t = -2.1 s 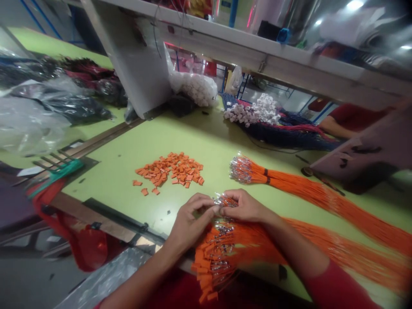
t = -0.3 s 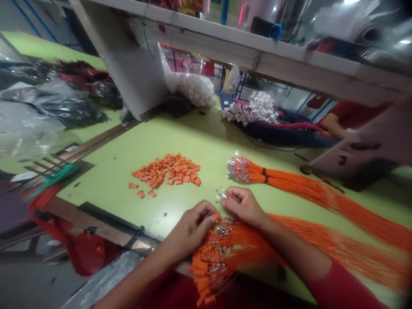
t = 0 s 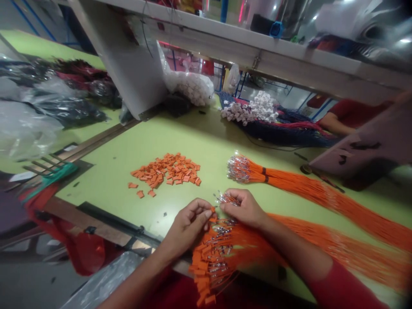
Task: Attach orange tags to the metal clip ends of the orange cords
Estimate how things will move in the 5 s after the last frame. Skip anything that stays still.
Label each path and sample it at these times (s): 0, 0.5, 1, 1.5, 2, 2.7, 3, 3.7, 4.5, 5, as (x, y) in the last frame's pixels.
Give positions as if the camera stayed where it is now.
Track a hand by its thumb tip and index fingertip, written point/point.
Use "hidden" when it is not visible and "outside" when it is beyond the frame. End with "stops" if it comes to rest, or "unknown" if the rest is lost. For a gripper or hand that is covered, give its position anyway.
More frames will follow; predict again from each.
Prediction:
small orange tag: hidden hidden hidden hidden hidden hidden hidden (204, 192) (211, 202) (211, 204)
left hand: (211, 211)/(211, 212) (213, 211)/(214, 212) (213, 210)/(213, 213) (212, 210)/(212, 213) (213, 209)/(212, 213) (210, 207)/(212, 211) (197, 189)/(199, 187) (201, 195)/(204, 197) (211, 196)/(211, 196) (212, 198)/(208, 201)

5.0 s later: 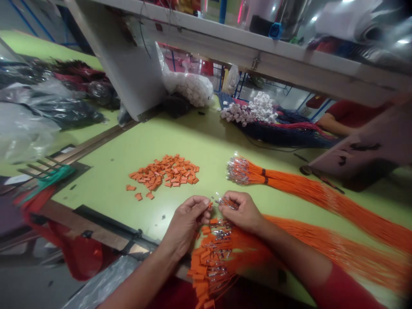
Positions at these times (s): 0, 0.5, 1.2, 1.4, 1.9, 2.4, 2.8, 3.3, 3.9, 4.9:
pile of small orange tags: (165, 172) (165, 172) (165, 172) (165, 172) (165, 172) (165, 172) (165, 172) (165, 172) (165, 172) (168, 181)
left hand: (211, 200)/(207, 204) (212, 200)/(206, 206) (215, 201)/(209, 208) (215, 201)/(210, 209) (213, 211)/(215, 202) (221, 206)/(220, 206) (209, 195)/(212, 192) (219, 229)/(226, 233) (213, 212)/(212, 217) (162, 186)/(150, 166)
right hand: (221, 207)/(227, 211) (221, 205)/(228, 210) (221, 207)/(227, 211) (219, 208)/(220, 212) (219, 204)/(221, 207) (217, 225)/(219, 215) (220, 206)/(223, 210) (222, 214)/(226, 210) (215, 212)/(222, 214) (217, 202)/(224, 208)

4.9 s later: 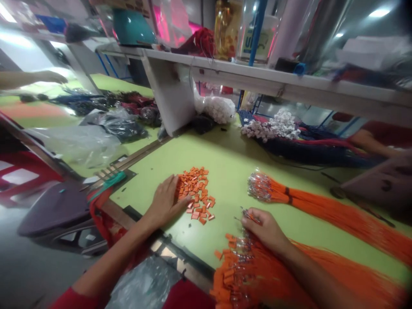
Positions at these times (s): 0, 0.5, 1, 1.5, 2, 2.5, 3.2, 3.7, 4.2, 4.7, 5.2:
pile of small orange tags: (194, 191) (202, 188) (204, 190) stops
small orange tag: hidden hidden (230, 224) (231, 230) (235, 233) (230, 243) hidden hidden hidden hidden hidden
small orange tag: hidden hidden hidden hidden hidden hidden hidden hidden (216, 210) (220, 218) (225, 228)
left hand: (189, 195)/(180, 175) (210, 217)/(211, 216) (228, 228)/(230, 226) (230, 232)/(231, 230) (233, 235)/(233, 232) (228, 244)/(232, 246) (239, 236)/(240, 240) (207, 236)/(205, 222) (211, 214)/(213, 214) (221, 228)/(218, 226) (224, 227)/(226, 230)
right hand: (241, 217)/(247, 224) (241, 221)/(247, 228) (241, 228)/(246, 234) (241, 232)/(246, 238) (240, 235)/(244, 238) (242, 231)/(246, 232) (243, 231)/(245, 233) (243, 230)/(247, 234) (241, 229)/(245, 233) (242, 230)/(246, 234) (241, 234)/(244, 235)

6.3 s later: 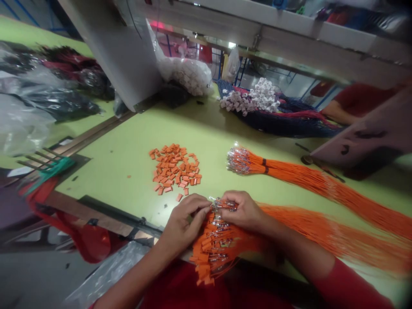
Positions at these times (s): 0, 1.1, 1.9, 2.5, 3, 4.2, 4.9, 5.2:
left hand: (208, 208)/(213, 209) (211, 213)/(216, 215) (203, 211)/(208, 203) (209, 209)/(211, 207) (211, 210)/(216, 207) (186, 193)/(184, 195) (205, 206)/(209, 204) (205, 207)/(210, 205)
right hand: (225, 211)/(224, 214) (219, 212)/(221, 216) (216, 205)/(218, 208) (218, 207)/(223, 208) (218, 209)/(220, 210) (218, 204)/(224, 208) stops

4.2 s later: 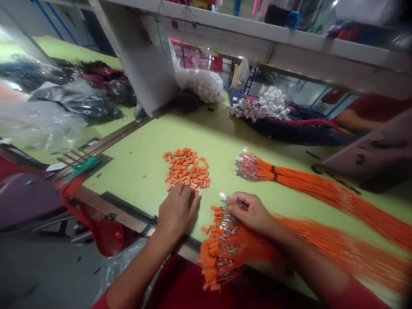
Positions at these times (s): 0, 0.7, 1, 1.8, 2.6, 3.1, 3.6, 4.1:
left hand: (196, 195)/(193, 197) (213, 209)/(217, 207) (214, 210)/(218, 208) (222, 211)/(222, 208) (220, 212)/(222, 213) (206, 184)/(205, 186) (201, 185)/(203, 188) (217, 205)/(215, 202)

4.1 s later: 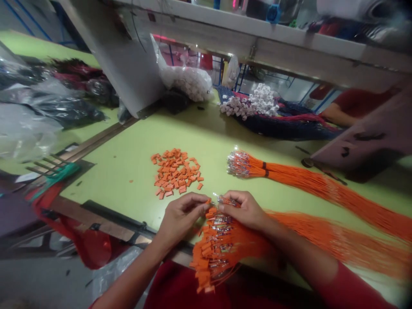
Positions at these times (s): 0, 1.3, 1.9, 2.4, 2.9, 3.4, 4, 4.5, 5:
small orange tag: (209, 203) (214, 212) (209, 208) hidden hidden hidden hidden hidden hidden
small orange tag: hidden hidden hidden (207, 204) (208, 209) (210, 212) (210, 211) (213, 211) (216, 212)
left hand: (209, 205)/(208, 203) (214, 214)/(213, 214) (199, 187)/(200, 190) (208, 205)/(205, 204) (212, 212)/(211, 207) (212, 213)/(213, 210) (212, 210)/(216, 210) (213, 213)/(216, 209) (218, 213)/(218, 211)

